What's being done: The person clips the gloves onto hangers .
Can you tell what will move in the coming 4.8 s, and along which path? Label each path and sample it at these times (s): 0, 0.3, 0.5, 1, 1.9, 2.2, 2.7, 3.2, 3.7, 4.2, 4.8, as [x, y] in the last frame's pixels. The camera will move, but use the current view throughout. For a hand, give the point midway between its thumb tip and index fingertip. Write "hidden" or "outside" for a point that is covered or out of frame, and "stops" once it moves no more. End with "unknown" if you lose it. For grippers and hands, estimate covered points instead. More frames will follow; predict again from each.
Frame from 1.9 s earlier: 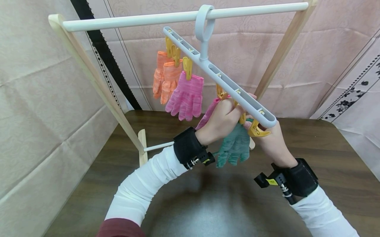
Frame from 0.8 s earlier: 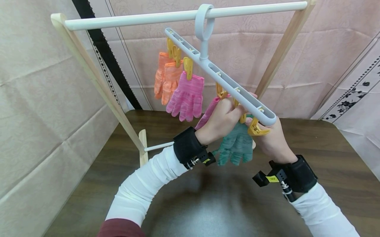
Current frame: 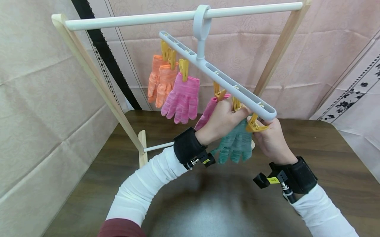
green knit glove: [237, 141] [238, 134] [239, 135] [242, 135] [242, 132] stops
left hand: [251, 105] [252, 107] [253, 108] [251, 114] [247, 116] [246, 116] [245, 117] stops
right hand: [248, 113] [247, 117] [249, 120] [252, 124] [257, 138] [262, 143] [267, 149] [272, 154] [280, 157] [286, 160] [292, 163]

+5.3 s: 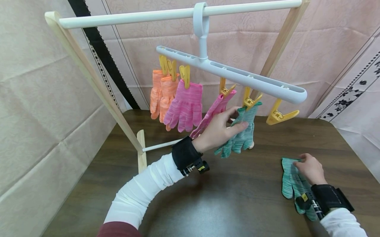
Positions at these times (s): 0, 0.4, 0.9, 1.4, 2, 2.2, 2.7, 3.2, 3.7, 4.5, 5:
green knit glove: [243, 130] [245, 130] [245, 130] [246, 129] [247, 114] stops
left hand: [245, 119] [245, 119] [242, 118] [238, 117] [237, 121] [240, 125] [248, 130] [258, 130] [268, 127] [283, 106] [289, 101]

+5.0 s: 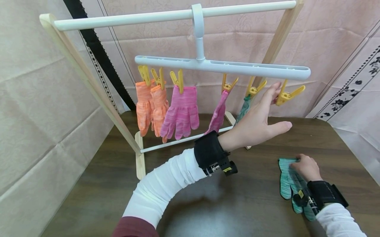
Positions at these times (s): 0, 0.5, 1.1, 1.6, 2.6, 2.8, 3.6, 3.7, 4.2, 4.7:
green knit glove: [295, 185] [295, 185] [295, 185] [295, 185] [295, 185] [295, 185] [294, 186] [293, 187] [285, 184] [274, 179]
left hand: [284, 101] [291, 99] [300, 101] [295, 108] [289, 107] [284, 105] [281, 118] [281, 118] [278, 116] [277, 117]
right hand: [293, 162] [292, 165] [291, 164] [291, 165] [291, 164] [290, 165] [289, 164] [289, 165] [280, 161] [270, 154]

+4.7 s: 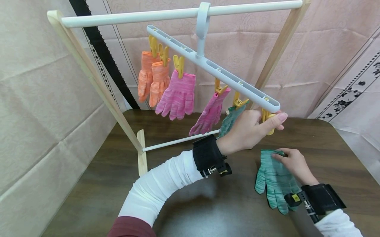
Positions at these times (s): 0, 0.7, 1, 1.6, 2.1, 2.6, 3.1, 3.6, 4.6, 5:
green knit glove: [276, 178] [266, 171] [263, 166] [261, 162] [260, 160] [258, 158] [256, 156] [256, 155] [261, 150] [264, 147]
right hand: [272, 153] [263, 149] [263, 147] [266, 143] [266, 142] [266, 141] [264, 136] [265, 135] [269, 131] [270, 128]

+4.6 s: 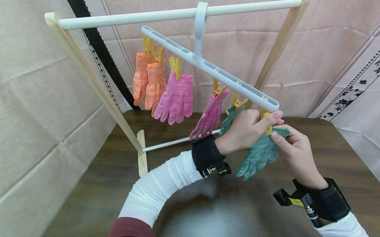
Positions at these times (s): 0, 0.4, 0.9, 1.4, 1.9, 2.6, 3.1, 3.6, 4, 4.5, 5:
green knit glove: [262, 151] [266, 149] [265, 148] [269, 146] [272, 141] [272, 128] [270, 123] [269, 119] [266, 117] [263, 118] [268, 121]
left hand: [279, 116] [277, 118] [280, 118] [275, 124] [265, 134] [253, 144] [243, 142] [235, 142] [230, 142] [227, 144] [228, 152]
right hand: [270, 132] [271, 128] [271, 128] [273, 131] [277, 137] [276, 122] [273, 116] [272, 111] [270, 108] [269, 108] [280, 111]

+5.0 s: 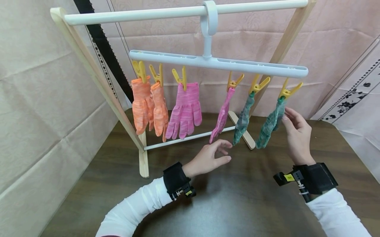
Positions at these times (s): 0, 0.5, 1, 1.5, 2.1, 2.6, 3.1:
green knit glove: [272, 122] [273, 124] [273, 124] [268, 126] [264, 112] [261, 109] [261, 109]
left hand: [230, 152] [226, 154] [224, 156] [223, 159] [219, 158] stops
right hand: [283, 112] [291, 124] [261, 150] [263, 141] [260, 128] [257, 127] [257, 127]

